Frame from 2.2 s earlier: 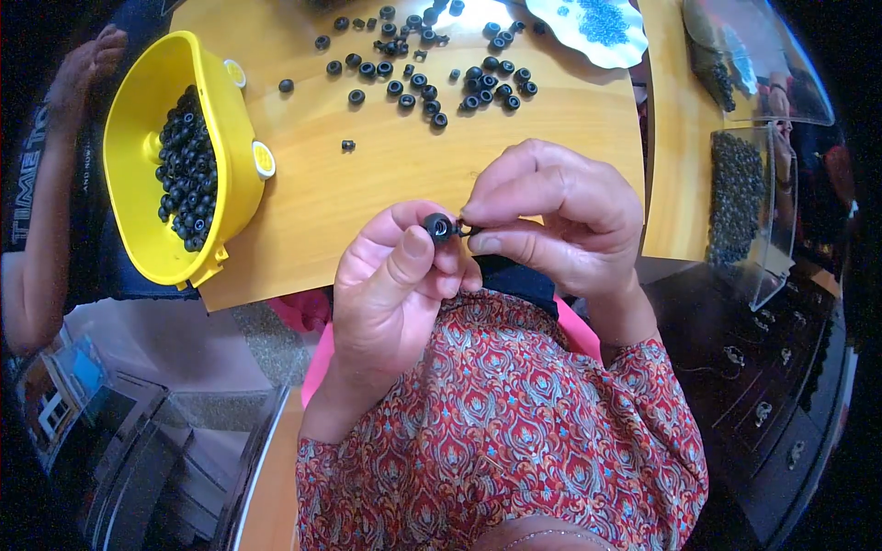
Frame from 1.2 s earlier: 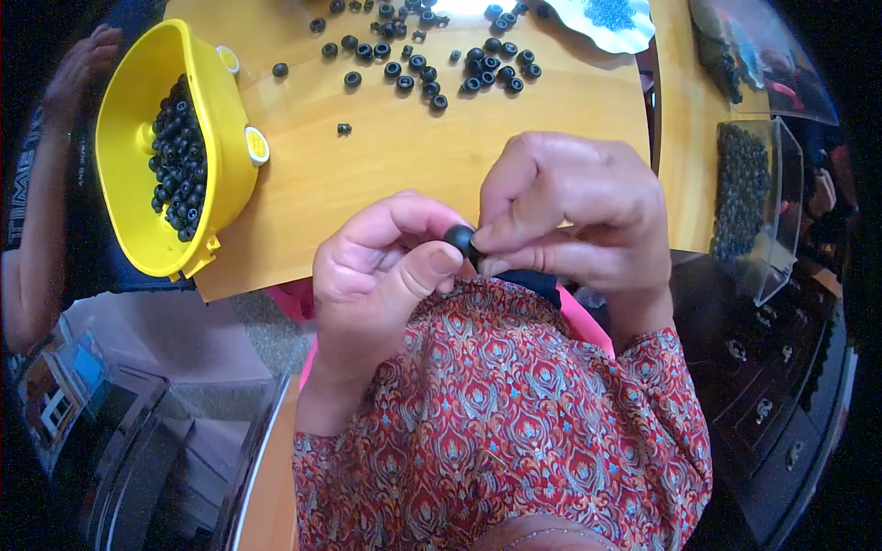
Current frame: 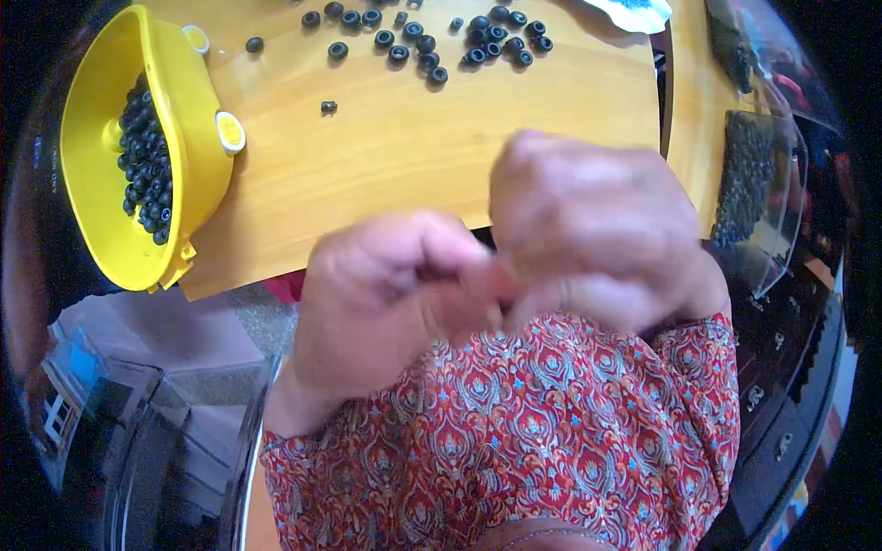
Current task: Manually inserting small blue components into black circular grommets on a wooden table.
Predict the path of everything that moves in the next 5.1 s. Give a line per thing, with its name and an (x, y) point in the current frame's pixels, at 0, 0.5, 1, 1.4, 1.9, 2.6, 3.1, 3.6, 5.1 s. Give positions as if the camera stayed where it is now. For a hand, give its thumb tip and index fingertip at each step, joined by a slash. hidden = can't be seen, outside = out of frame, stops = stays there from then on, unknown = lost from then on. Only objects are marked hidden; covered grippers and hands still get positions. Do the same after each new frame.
black circular grommet: (483, 267) (486, 246) (461, 227) (442, 214) (454, 208) (459, 215) (464, 212) (469, 219) (489, 216)
small black insert: (501, 273) (505, 252) (483, 243) (466, 226) (473, 222) (483, 216) (500, 214) (500, 229) (521, 218)
left hand: (490, 309)/(488, 281) (466, 250)/(467, 222) (441, 237)/(455, 208) (427, 216)/(443, 189) (460, 231)/(451, 174) (451, 228)/(458, 192) (428, 212)/(472, 194) (419, 203)/(484, 197) (460, 215)/(493, 199)
right hand: (509, 323)/(502, 283) (519, 286)/(476, 219) (502, 272)/(484, 221) (478, 236)/(480, 197) (486, 237)/(483, 195) (482, 236)/(484, 192) (501, 242)/(500, 198) (505, 263)/(505, 207) (524, 238)/(519, 201)

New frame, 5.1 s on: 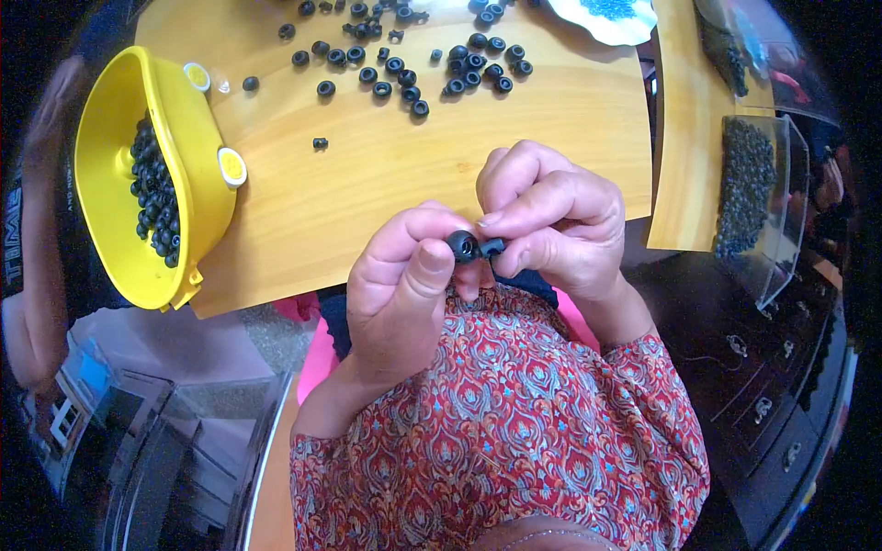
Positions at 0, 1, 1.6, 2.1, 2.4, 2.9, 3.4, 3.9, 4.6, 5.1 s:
black circular grommet: (462, 247) (461, 239) (461, 244) (461, 241) (461, 238) (470, 242) (467, 240) (486, 258) (499, 277) (494, 252)
small black insert: (492, 248) (479, 246) (482, 249) (481, 248) (481, 247) (490, 248) (482, 256) (509, 259) (513, 275) (508, 249)
left hand: (432, 247)/(468, 229) (444, 251)/(465, 228) (446, 258)/(462, 228) (451, 254)/(466, 232) (457, 247)/(468, 227) (452, 248)/(485, 236) (468, 251)/(468, 229) (493, 271)/(480, 244) (501, 288)/(495, 262) (493, 262)/(498, 245)
right hand: (496, 267)/(488, 233) (483, 265)/(483, 228) (483, 273)/(481, 233) (495, 272)/(482, 238) (491, 262)/(489, 228) (499, 264)/(496, 228) (505, 262)/(503, 234) (515, 271)/(493, 221) (523, 291)/(495, 268) (526, 274)/(490, 238)

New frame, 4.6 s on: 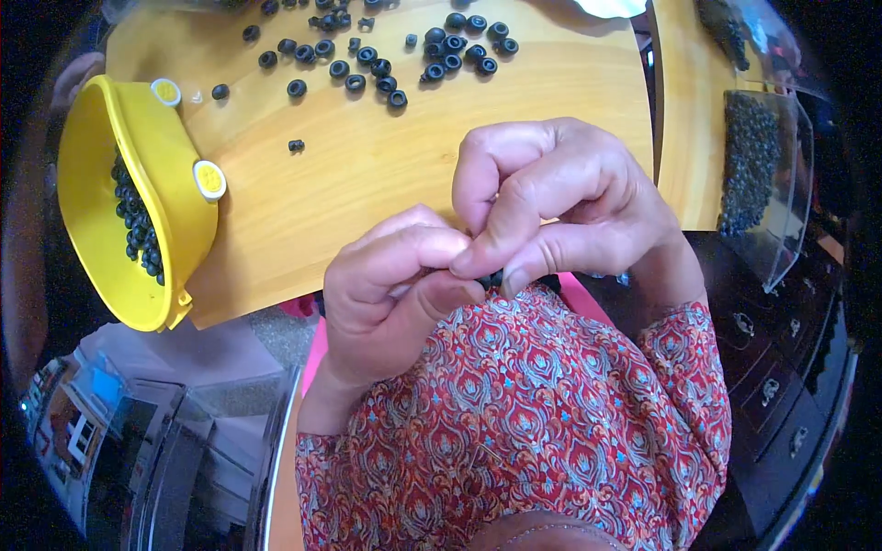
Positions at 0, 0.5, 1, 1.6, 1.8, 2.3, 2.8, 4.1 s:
black circular grommet: (485, 280) (478, 253) (475, 256) (474, 259) (473, 261) (472, 264) (448, 256) (433, 282)
small black insert: (498, 280) (490, 252) (494, 258) (494, 261) (494, 263) (494, 265) (472, 265) hidden
left hand: (487, 293)/(481, 263) (476, 266)/(483, 243) (467, 269)/(477, 246) (491, 330)/(488, 307) (478, 299)/(479, 298) (460, 278)/(469, 257) (447, 275)/(469, 243) (438, 301)/(408, 259)
right hand: (510, 297)/(478, 274) (511, 279)/(471, 241) (521, 294)/(465, 239) (511, 348)/(474, 314) (498, 316)/(484, 288) (521, 290)/(454, 240) (496, 283)/(484, 248) (467, 279)/(453, 267)

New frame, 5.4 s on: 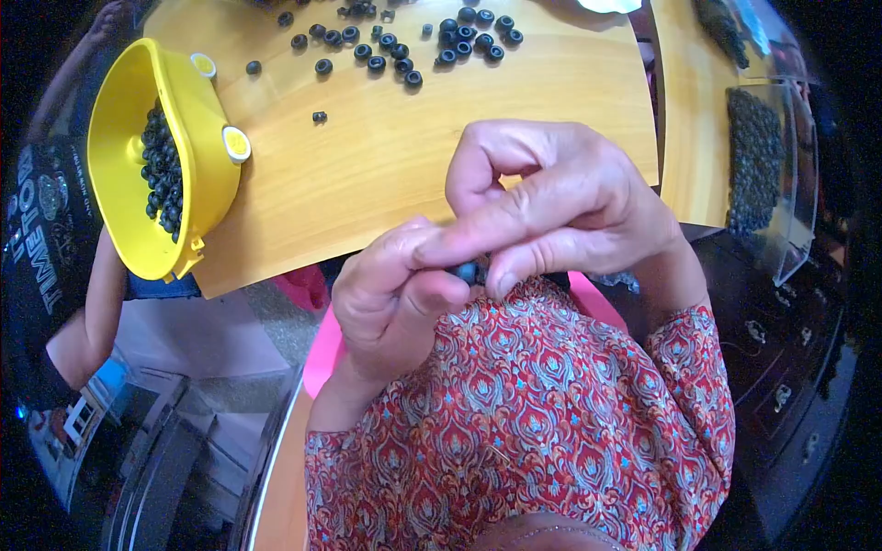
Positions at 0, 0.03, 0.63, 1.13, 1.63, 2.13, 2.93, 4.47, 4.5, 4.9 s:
black circular grommet: (464, 273) (467, 278) (453, 238) (442, 206) (418, 196) (406, 177) hidden hidden hidden hidden
small black insert: (481, 275) (483, 279) (468, 237) (456, 206) (432, 195) (416, 171) hidden hidden hidden hidden
black circular grommet: hidden hidden hidden hidden hidden hidden hidden (373, 83) (375, 89) (390, 179)
left hand: (456, 284)/(469, 251) (450, 289)/(466, 252) (423, 214)/(446, 199) (410, 217)/(446, 194) (408, 211)/(424, 188) (385, 185)/(411, 176) (378, 179)/(382, 159) (395, 175)/(401, 161) (385, 171)/(392, 158) (378, 188)/(383, 159)
right hand: (504, 311)/(444, 249) (505, 318)/(443, 257) (456, 237)/(439, 204) (485, 256)/(422, 192) (448, 220)/(429, 173) (421, 183)/(422, 156) outside (385, 86)/(375, 61) (387, 97)/(373, 69) (414, 191)/(379, 160)

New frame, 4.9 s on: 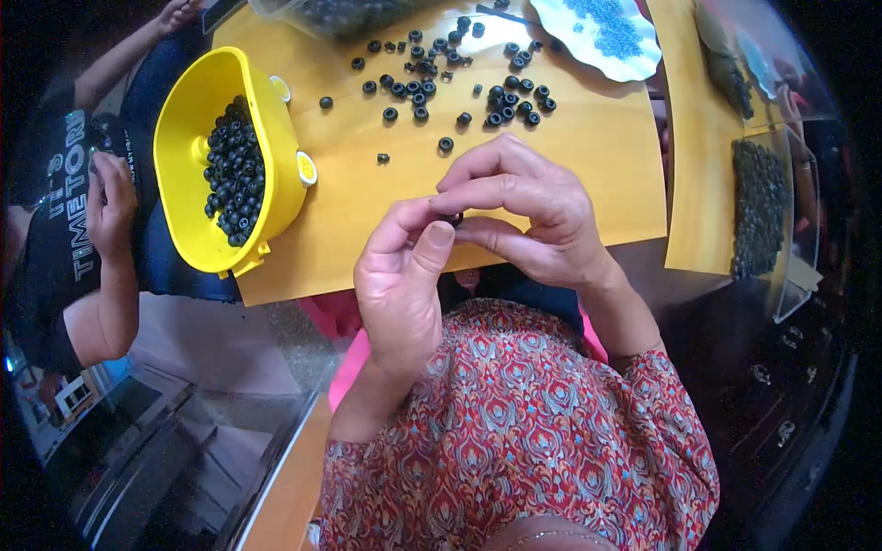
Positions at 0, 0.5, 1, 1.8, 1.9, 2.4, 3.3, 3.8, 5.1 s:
black circular grommet: (451, 218) (482, 302) (446, 335) (438, 328) (439, 329) (435, 314) (426, 303) (401, 286) (387, 283)
left hand: (441, 224)/(445, 201) (472, 312)/(470, 288) (414, 341)/(439, 307) (420, 328)/(438, 301) (426, 325)/(441, 304) (419, 313)/(434, 285) (425, 303)/(426, 287) (401, 293)/(404, 279) (387, 288)/(388, 274)
right hand: (467, 231)/(446, 201) (495, 318)/(476, 290) (463, 350)/(452, 328) (452, 337)/(429, 317) (452, 337)/(429, 321) (443, 321)/(425, 306) (436, 311)/(429, 301) (408, 297)/(400, 285) (394, 294)/(381, 280)

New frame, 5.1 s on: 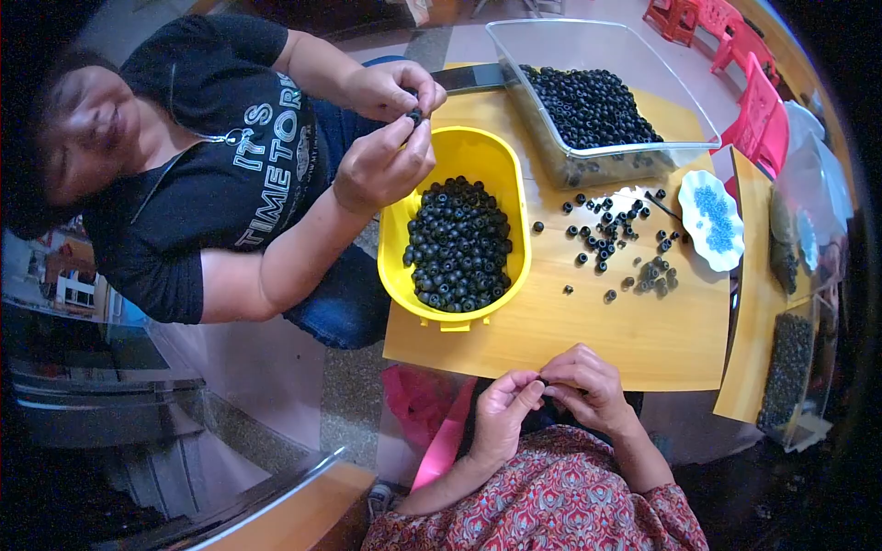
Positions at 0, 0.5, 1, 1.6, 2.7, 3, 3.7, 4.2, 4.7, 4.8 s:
black circular grommet: (542, 382) (541, 380) (540, 379) (542, 380) (546, 381) (543, 377) (597, 339) (603, 339) stops
left hand: (537, 386)/(538, 376) (537, 385)/(537, 375) (537, 386)/(537, 374) (535, 383)/(539, 373) (539, 384)/(544, 374) (536, 380)/(541, 368) (595, 342)/(594, 335) (604, 340)/(601, 333) stops

